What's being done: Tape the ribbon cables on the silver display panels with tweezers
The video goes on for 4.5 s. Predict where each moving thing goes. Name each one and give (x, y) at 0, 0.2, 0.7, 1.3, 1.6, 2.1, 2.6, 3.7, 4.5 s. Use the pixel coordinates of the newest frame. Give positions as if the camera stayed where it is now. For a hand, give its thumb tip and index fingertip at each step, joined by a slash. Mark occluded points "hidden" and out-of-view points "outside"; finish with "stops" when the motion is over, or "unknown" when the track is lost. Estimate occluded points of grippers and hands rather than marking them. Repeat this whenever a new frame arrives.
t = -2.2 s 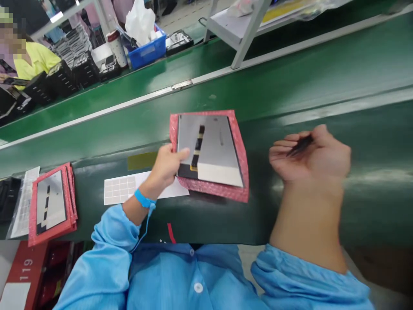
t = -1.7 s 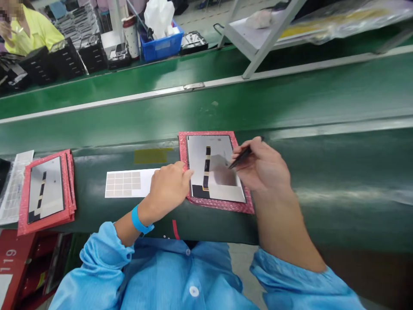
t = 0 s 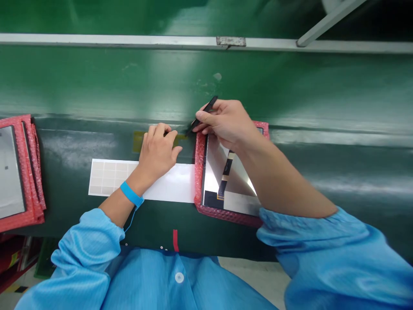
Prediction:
black tweezers: (202, 115) (205, 113) (203, 111) (204, 112) (206, 111) (205, 112) (209, 111) (208, 114) (302, 191)
small yellow tape strip: hidden hidden hidden hidden hidden hidden hidden (190, 136) (261, 212)
left hand: (179, 147)/(176, 137) (179, 148)/(176, 139) (181, 148)/(178, 140) (182, 148)/(179, 140) (181, 148)/(179, 141) (182, 149)/(180, 142) (182, 149)/(180, 141) (182, 149)/(180, 142) (241, 207)/(248, 200)
right hand: (191, 114)/(199, 116) (193, 112)/(200, 114) (194, 117)/(197, 115) (194, 117)/(198, 114) (196, 117)/(200, 113) (193, 119)/(196, 114) (196, 115)/(201, 113) (197, 118)/(201, 114) (287, 188)/(294, 186)

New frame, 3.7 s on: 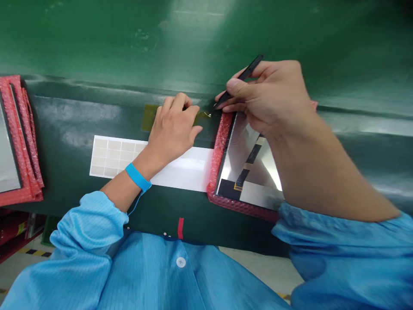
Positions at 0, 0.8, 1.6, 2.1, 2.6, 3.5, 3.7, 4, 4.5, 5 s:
black tweezers: (237, 84) (345, 184) (336, 177) (344, 177) (345, 176) (353, 177) (353, 178) (347, 180) (347, 183) (338, 182)
small yellow tape strip: (206, 114) (282, 203) (275, 201) (281, 202) (280, 202) (281, 201) (267, 199) (255, 196) stops
left hand: (196, 128)/(196, 119) (261, 197)/(272, 190) (257, 208)/(273, 196) (256, 208)/(273, 203) (260, 213)/(273, 199) (258, 212)/(275, 198) (252, 211)/(269, 197) (255, 214)/(269, 198) (268, 229)/(270, 198) (259, 227)/(267, 198)
right hand: (220, 90)/(227, 84) (327, 179)/(334, 178) (297, 172)/(321, 178) (301, 172)/(323, 178) (303, 171)/(326, 178) (311, 173)/(330, 175) (315, 173)/(336, 179) (312, 175)/(332, 184) (312, 176)/(335, 183) (303, 175)/(328, 179)

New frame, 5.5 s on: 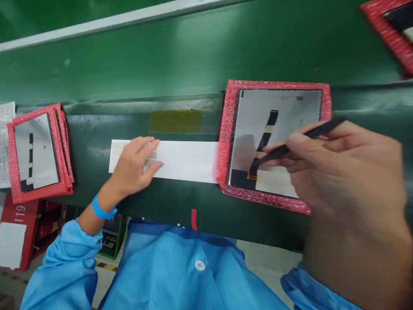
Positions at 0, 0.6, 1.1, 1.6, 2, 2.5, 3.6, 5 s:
black tweezers: (300, 140) (171, 140) (166, 142) (311, 123) (323, 147) (335, 143) (334, 143) (320, 145)
small gray sticker: hidden (156, 160) (153, 162) (259, 154) (269, 175) (274, 172) (274, 172) (258, 171)
left hand: (163, 168)/(162, 147) (154, 171)/(153, 145) (154, 171)/(153, 145) (155, 165)/(162, 152) (254, 176)/(259, 167) (253, 179)/(263, 166) (258, 186)/(268, 173) (259, 192)/(261, 172)
right hand: (255, 140)/(287, 138) (158, 141)/(172, 140) (154, 144)/(167, 143) (282, 123)/(302, 124) (297, 146)/(313, 144) (297, 145)/(320, 143) (299, 144)/(314, 141) (303, 139)/(314, 142)

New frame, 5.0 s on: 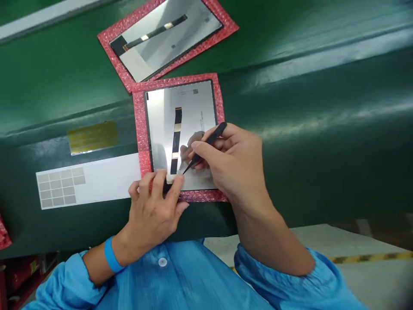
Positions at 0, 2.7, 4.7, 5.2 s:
black tweezers: (205, 147) (173, 127) hidden hidden
silver display panel on pink bubble wrap: (181, 138) (140, 135) (107, 146) outside
silver display panel on pink bubble wrap: (168, 38) outside (41, 127) (118, 140)
small gray sticker: (174, 178) (138, 160) (98, 199) outside
right hand: (191, 145)/(201, 144) (170, 90)/(172, 115) unknown

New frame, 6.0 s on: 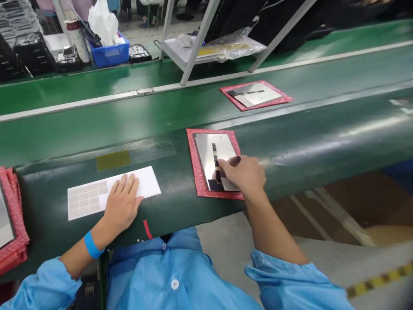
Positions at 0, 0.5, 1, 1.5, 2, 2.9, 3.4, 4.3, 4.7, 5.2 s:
black tweezers: (232, 163) (191, 171) (135, 182) (145, 151) (144, 151) (192, 148) (210, 166) (213, 164) (214, 164) (220, 163)
silver display panel on pink bubble wrap: (216, 162) (189, 168) stops
white sheet of gray stickers: (114, 192) (102, 203) (103, 199) stops
small yellow tape strip: hidden hidden hidden (135, 167) (135, 167) (177, 167) (196, 186) (198, 185) (198, 185) (193, 187)
left hand: (140, 197)/(138, 180) (137, 209)/(137, 196) (129, 193)/(133, 199) (129, 170)/(130, 164) (126, 170)/(132, 166) (129, 168)/(134, 163) (190, 193)/(189, 185) (189, 194)/(194, 189) (192, 195)/(196, 187) (196, 196)/(197, 186)

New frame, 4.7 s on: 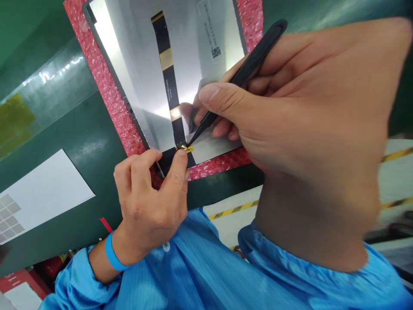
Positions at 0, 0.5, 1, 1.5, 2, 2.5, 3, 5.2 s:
black tweezers: (237, 83) (262, 74) (229, 87) (76, 176) (28, 193) (31, 190) (30, 197) outside
small yellow tape strip: (186, 149) (178, 147) (175, 166) stops
small gray sticker: hidden hidden hidden hidden (48, 206) (50, 207) (46, 211) (333, 63)
left hand: (174, 169)/(182, 154) (181, 169)/(184, 146) (157, 183)/(154, 159) (43, 223)/(30, 210) (58, 215)/(44, 199) (61, 213)/(46, 197) (63, 211)/(42, 197) unknown
right hand: (188, 75)/(204, 104) (219, 70)/(221, 88) (215, 68)/(215, 90) (45, 182)/(82, 164) (16, 200)/(31, 193) (21, 195)/(33, 190) (15, 200)/(32, 193) outside/(391, 46)

